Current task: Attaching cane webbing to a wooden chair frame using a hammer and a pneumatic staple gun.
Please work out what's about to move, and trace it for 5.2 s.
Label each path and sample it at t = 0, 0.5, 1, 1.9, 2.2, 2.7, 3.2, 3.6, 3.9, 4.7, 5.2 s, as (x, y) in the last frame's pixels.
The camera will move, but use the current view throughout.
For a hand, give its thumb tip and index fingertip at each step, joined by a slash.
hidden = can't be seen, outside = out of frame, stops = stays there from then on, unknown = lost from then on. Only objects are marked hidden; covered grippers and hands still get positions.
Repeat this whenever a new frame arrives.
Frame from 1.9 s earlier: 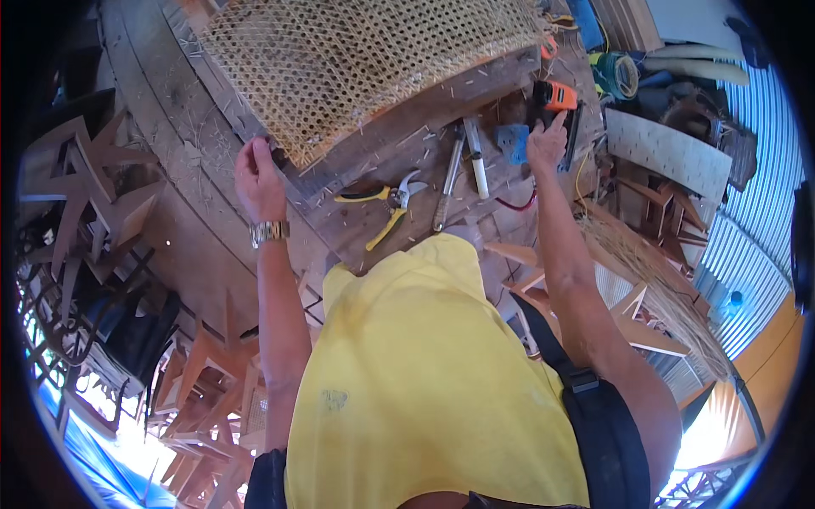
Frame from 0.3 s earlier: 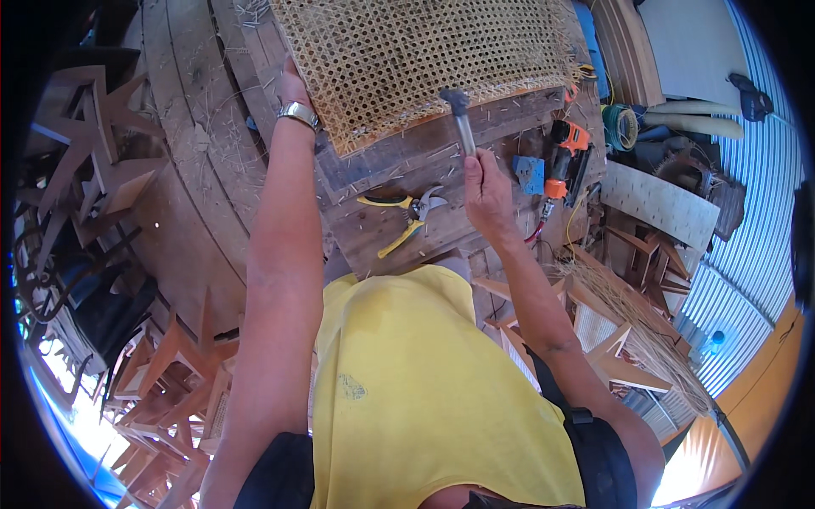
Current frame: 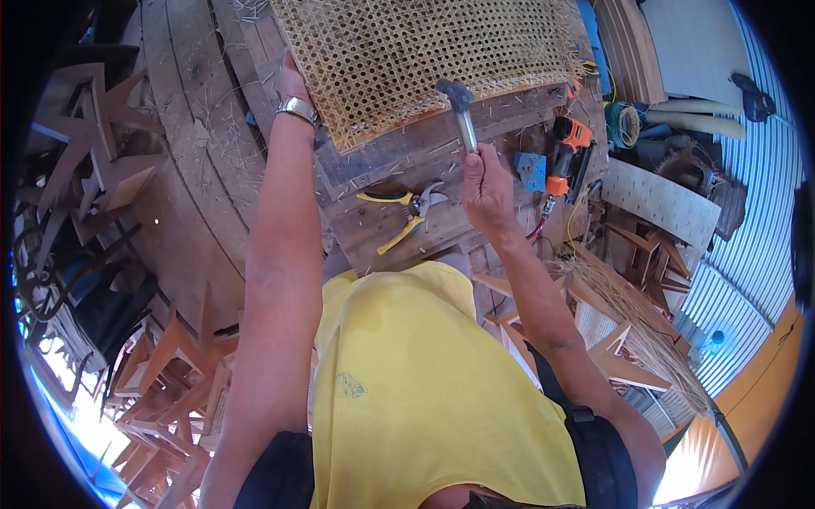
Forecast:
metal-handled hammer: (466, 129) (448, 128) (452, 127) (425, 133) (416, 136) (404, 143) (395, 145) (423, 139) (415, 138) (457, 201) (457, 201)
left hand: (288, 45)/(316, 42) (290, 44)/(320, 40) (288, 47)/(317, 43) (286, 46)/(320, 38) (288, 44)/(322, 36) (290, 42)/(320, 36) (288, 44)/(324, 37) (289, 44)/(323, 38) (291, 42)/(320, 35) (288, 44)/(320, 40) (279, 56)/(300, 54)
right hand: (467, 153)/(466, 153) (462, 147)/(464, 154) (456, 148)/(456, 158) (428, 160)/(437, 168) (423, 157)/(432, 167) (407, 165)/(416, 173) (405, 165)/(418, 173) (423, 161)/(434, 172) (416, 162)/(428, 171) (575, 171)/(588, 169) (548, 159)/(564, 158)

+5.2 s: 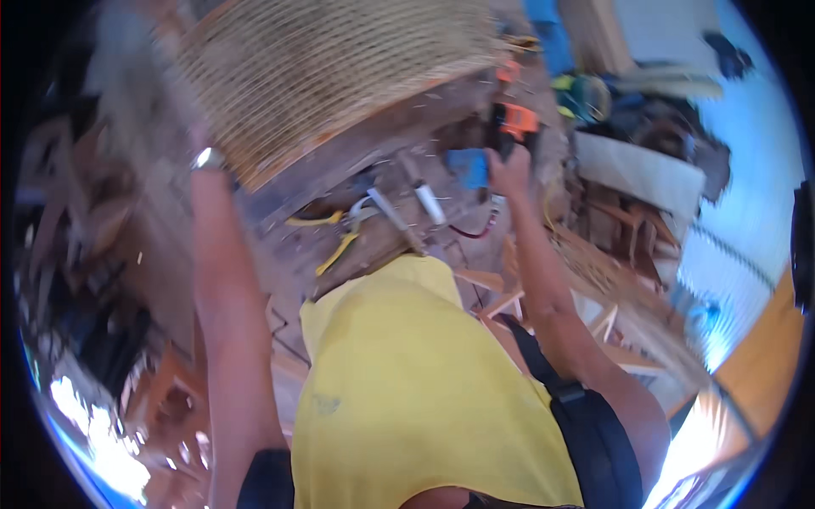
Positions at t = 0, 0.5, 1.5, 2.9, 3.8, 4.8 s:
orange pneumatic staple gun: (512, 134) (522, 157) (235, 179) (292, 199) (365, 183) (327, 136)
left hand: (203, 100)/(223, 92) (207, 94)/(235, 84) (221, 93)/(260, 81) (222, 92)/(252, 77) (207, 93)/(240, 81) (210, 94)/(239, 81)
right hand: (492, 150)/(511, 146) (524, 160)/(531, 159) (326, 210)/(324, 183) (380, 241)/(390, 219) (409, 225)/(410, 194) (388, 182)/(390, 163)

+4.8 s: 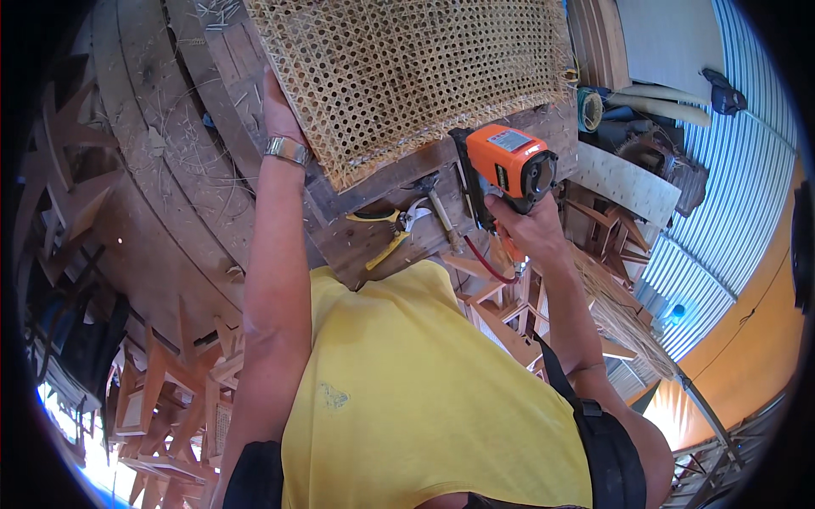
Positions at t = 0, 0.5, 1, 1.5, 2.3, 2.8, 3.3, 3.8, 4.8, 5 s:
orange pneumatic staple gun: (504, 177) (500, 167) (495, 157) (489, 148) (484, 154) (482, 150) (531, 167) (517, 147) (509, 141) (506, 138)
right hand: (490, 203)/(490, 185) (488, 193)/(489, 172) (487, 189)/(490, 172) (486, 184)/(488, 169) (488, 189)/(483, 164) (490, 189)/(484, 157) (518, 198)/(522, 186) (509, 182)/(507, 155) (507, 182)/(502, 148) (506, 180)/(500, 148)

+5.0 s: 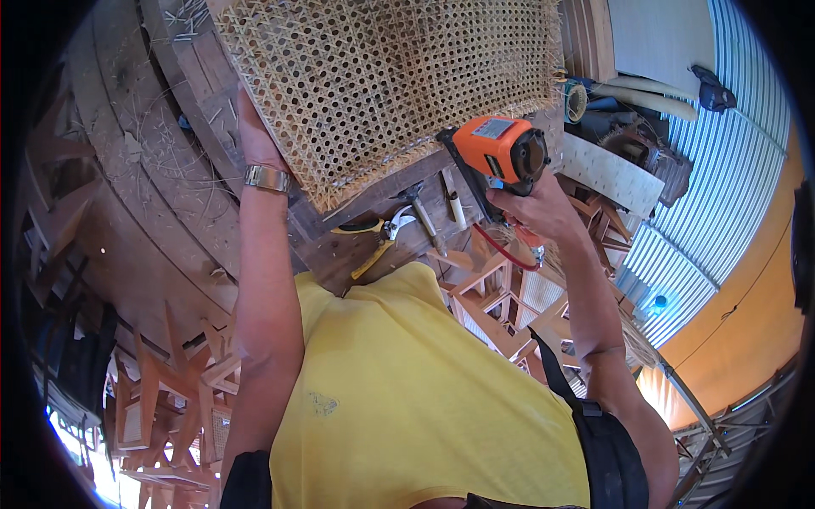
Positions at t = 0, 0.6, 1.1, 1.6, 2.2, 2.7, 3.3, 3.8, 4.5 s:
metal-handled hammer: (424, 220) (424, 220) (424, 220) (424, 220) (476, 203) (473, 164) (465, 161) (457, 167) (455, 166)
orange pneumatic staple gun: (497, 165) (503, 168) (546, 158) (527, 152) stops
right hand: (494, 199)/(488, 165) (500, 203)/(501, 184) (534, 154)/(547, 150) (442, 220)/(455, 204) (469, 224)/(469, 227) (462, 187)/(469, 186) (459, 182)/(467, 188) (456, 182)/(465, 186) (450, 187)/(460, 190)

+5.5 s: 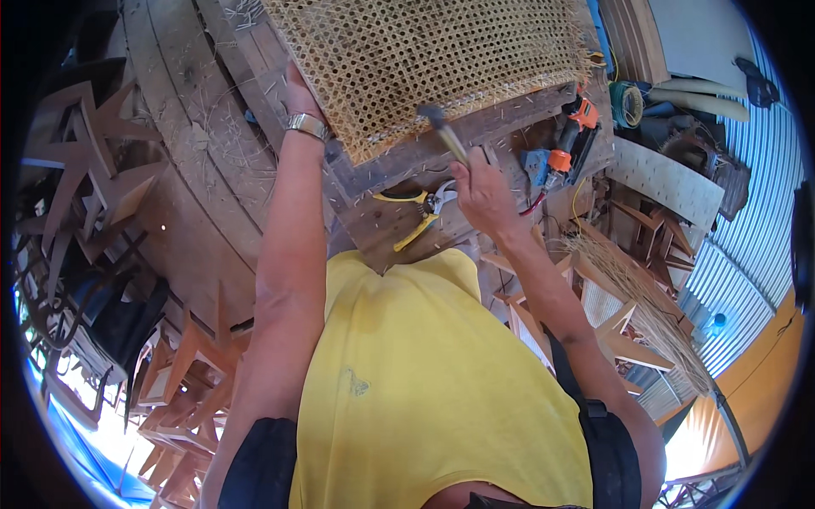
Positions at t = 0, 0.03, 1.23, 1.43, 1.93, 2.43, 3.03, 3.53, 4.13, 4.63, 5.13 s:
metal-handled hammer: (452, 143) (449, 147) (471, 194) stops
left hand: (289, 54)/(321, 47) (289, 54)/(323, 47) (260, 127)/(268, 123) (448, 206)/(430, 177) (591, 451)/(647, 443) (582, 426)/(618, 403) outside outside (565, 493)/(588, 471) (557, 480)/(581, 456) (300, 283)/(310, 287)
right hand: (458, 162)/(472, 166) (455, 164)/(469, 167) (484, 207)/(498, 196) (469, 194)/(486, 171) (322, 279)/(316, 262) (389, 283)/(385, 266) (540, 260)/(537, 259) (520, 277)/(517, 275) (514, 287)/(506, 280) (514, 279)/(513, 277) (489, 227)/(499, 214)

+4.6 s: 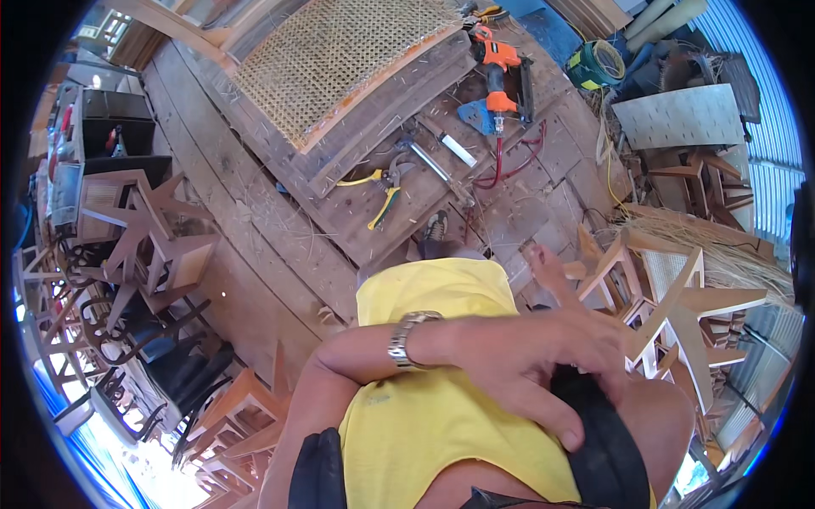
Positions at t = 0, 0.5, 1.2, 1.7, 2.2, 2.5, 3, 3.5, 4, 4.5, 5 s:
orange pneumatic staple gun: (502, 76) (502, 76) (502, 76) (502, 76) (502, 76) (503, 69) (559, 61) (468, 16) (409, 35) (405, 40) (398, 40)
left hand: (554, 457)/(609, 404) (309, 291)/(319, 294) (366, 316)/(368, 322) (380, 289)/(381, 296) (344, 172)/(339, 172) (239, 163)/(244, 165) (240, 112)/(262, 108) (257, 114)/(276, 108) (254, 104)/(276, 99) (255, 104)/(279, 97) (254, 101)/(277, 92)
right hand: (532, 254)/(533, 254) (454, 186)/(457, 170) (457, 150)/(462, 137) (477, 128)/(484, 115) (485, 98)/(510, 83) (491, 92)/(516, 77) (555, 64)/(563, 64) (472, 26)/(477, 24) (420, 50)/(424, 49) (413, 53)/(414, 53) (404, 51)/(407, 51)

